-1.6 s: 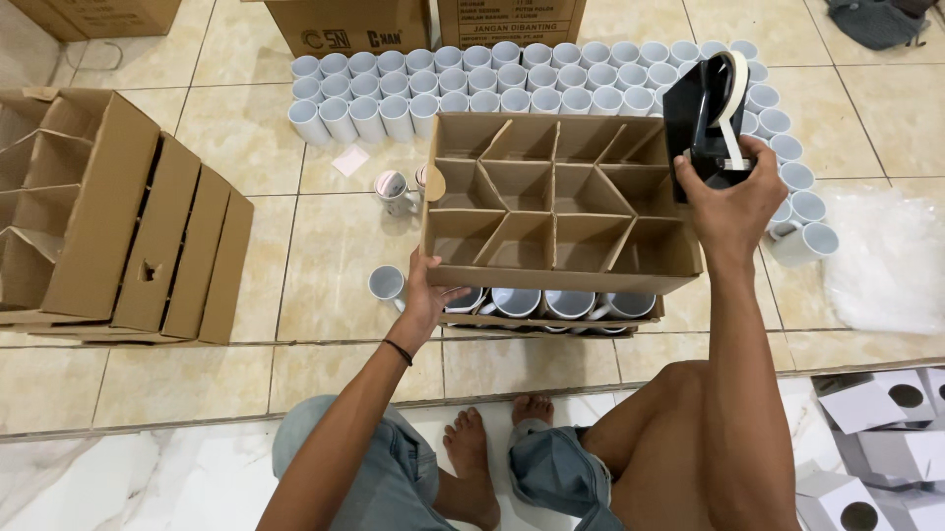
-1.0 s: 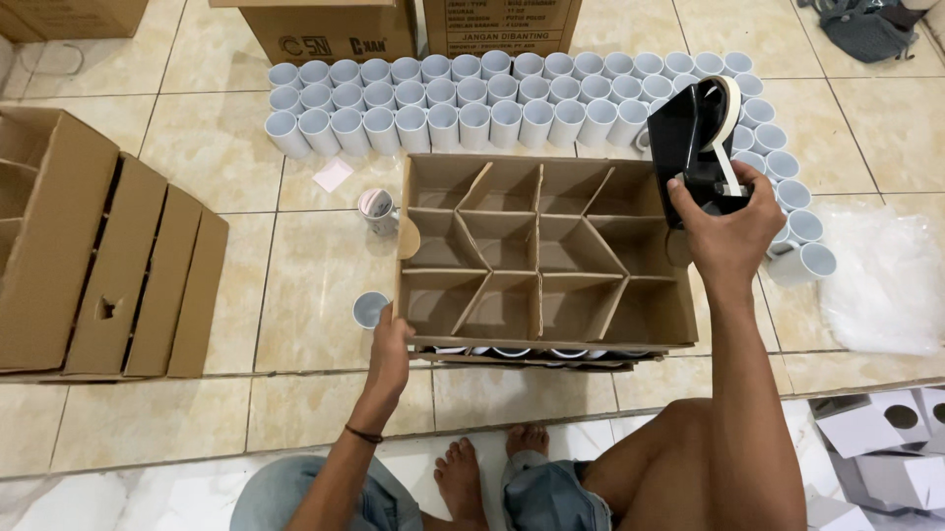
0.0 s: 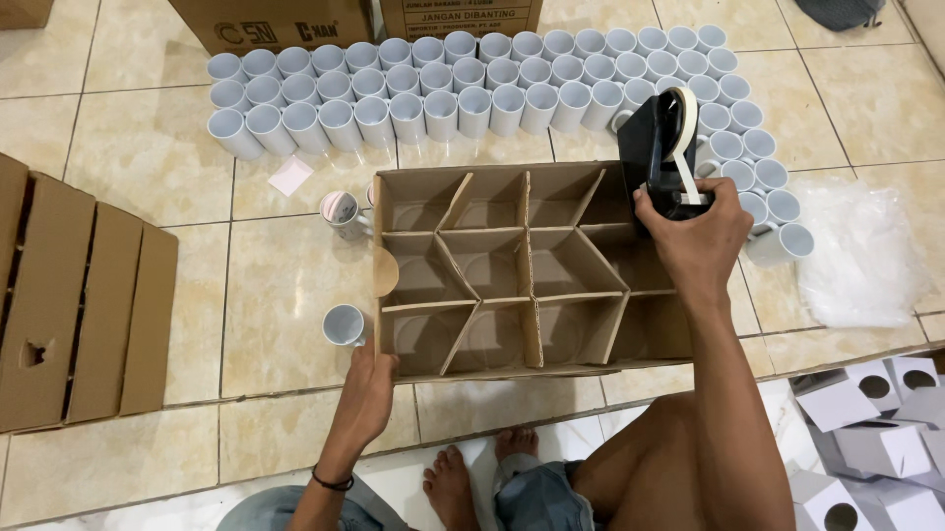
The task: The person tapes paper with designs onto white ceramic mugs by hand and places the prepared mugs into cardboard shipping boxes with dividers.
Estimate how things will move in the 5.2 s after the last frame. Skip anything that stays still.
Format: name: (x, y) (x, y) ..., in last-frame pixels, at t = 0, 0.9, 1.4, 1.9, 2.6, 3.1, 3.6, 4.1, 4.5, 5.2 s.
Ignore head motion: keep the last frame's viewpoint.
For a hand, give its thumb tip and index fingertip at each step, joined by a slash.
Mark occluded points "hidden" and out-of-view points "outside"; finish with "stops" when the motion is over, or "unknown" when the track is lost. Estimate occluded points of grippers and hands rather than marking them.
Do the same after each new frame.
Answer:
black tape dispenser: (663, 155) (657, 164) (650, 164) (637, 170) stops
white mug with taped paper: (345, 326) (345, 326) (345, 326) (345, 326) (345, 326) (350, 326) (355, 313) (290, 262) (403, 234) (445, 194)
left hand: (389, 365)/(395, 376) (396, 310)/(368, 283) (375, 280)/(381, 264) (380, 281)/(380, 267) (341, 297)/(331, 280) (371, 354)/(359, 309) (372, 328)/(357, 299) (318, 282)/(285, 236) (429, 266)/(406, 207) (421, 196)/(418, 147)
right hand: (643, 198)/(695, 197) (624, 230)/(706, 180) (644, 227)/(713, 178) (679, 245)/(701, 248) unknown

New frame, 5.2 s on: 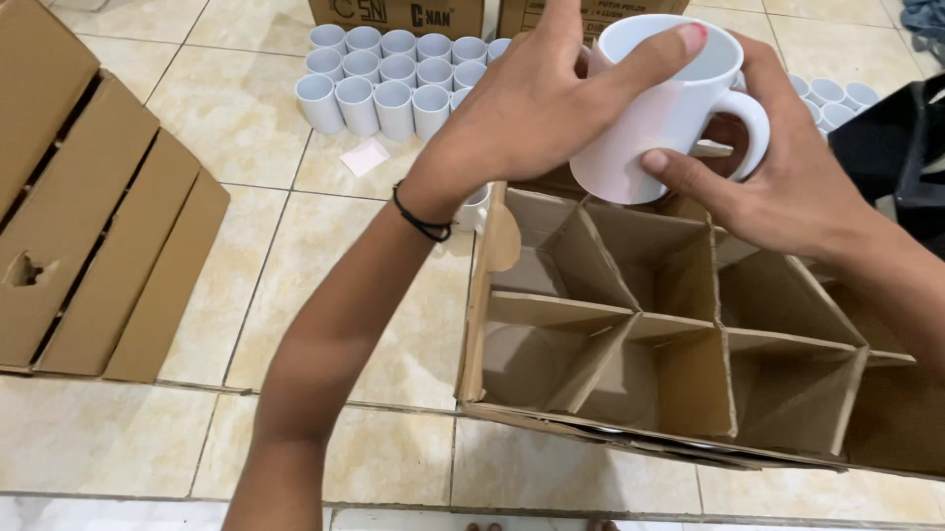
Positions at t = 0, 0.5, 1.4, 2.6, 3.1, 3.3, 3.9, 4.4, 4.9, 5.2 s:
white mug with taped paper: (660, 106) (628, 94) (580, 139) (569, 168) (564, 166) (565, 166) (553, 177) stops
left hand: (692, 42)/(616, 44) (600, 128)/(590, 30) (596, 193)/(544, 106) (588, 138)/(561, 91) (571, 127)/(560, 130) (586, 129)/(570, 146) (592, 150)/(580, 161) (570, 134)/(558, 142) (482, 78)/(487, 108) (393, 69)/(398, 78)
right hand: (653, 165)/(686, 53) (623, 137)/(638, 44) (620, 138)/(608, 125) (651, 182)/(637, 164) (630, 165)/(618, 151) (630, 167)/(610, 149) (609, 185)/(576, 126) (598, 124)/(593, 111) (499, 88)/(515, 87) (419, 72)/(426, 61)

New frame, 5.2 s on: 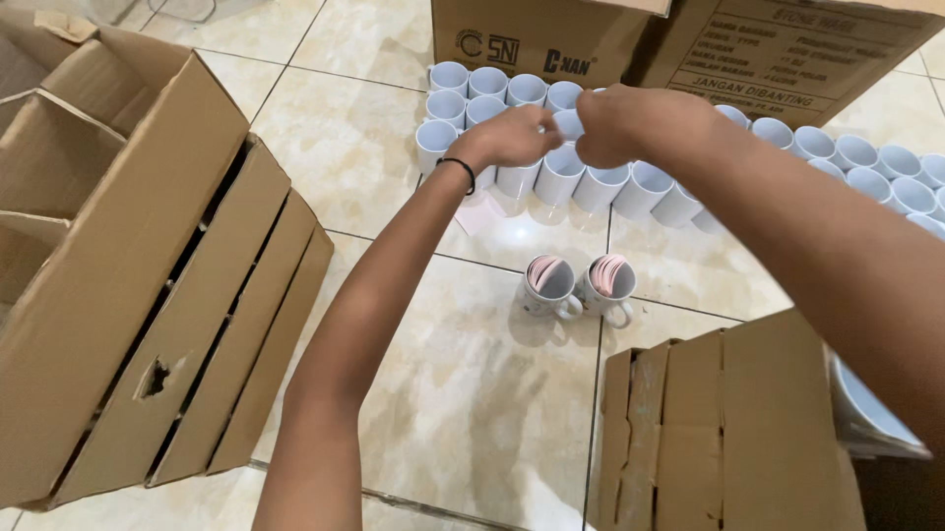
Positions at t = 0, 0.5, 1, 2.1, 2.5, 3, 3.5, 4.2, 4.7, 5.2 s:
white ceramic mug: (436, 146) (433, 147) (427, 163) (459, 135) (515, 213) (577, 235) (564, 229) (553, 247) (550, 251) (553, 257)
left hand: (567, 148)/(557, 150) (442, 165)/(440, 144) (439, 176)/(434, 168) (424, 112)/(439, 109) (493, 185)/(508, 170) (576, 233)/(572, 195) (562, 221)/(559, 191) (553, 239)/(549, 206) (551, 243)/(545, 210) (555, 249)/(546, 216)
right hand: (598, 154)/(598, 137) (480, 212)/(483, 167) (481, 230)/(490, 192) (500, 119)/(474, 135) (570, 195)/(519, 223) (645, 255)/(594, 243) (602, 274)/(616, 268) (606, 283)/(602, 284) (612, 283)/(607, 280) (607, 278)/(615, 280)

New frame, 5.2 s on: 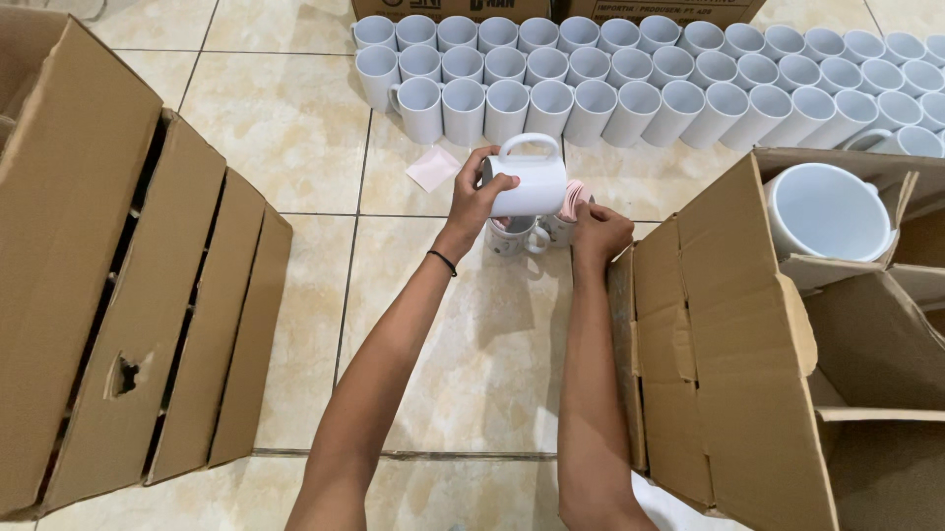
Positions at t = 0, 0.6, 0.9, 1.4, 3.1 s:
white ceramic mug: (526, 184) (527, 178) (540, 167) (544, 138) outside
pink design paper: hidden (579, 156) (557, 162) (547, 140) outside
left hand: (527, 175)/(512, 147) (537, 169)/(519, 148) (539, 166)/(522, 152) (534, 128)/(519, 120) outside
right hand: (580, 202)/(588, 203) (553, 186)/(557, 186) (524, 214)/(523, 195) (552, 189)/(547, 149) outside

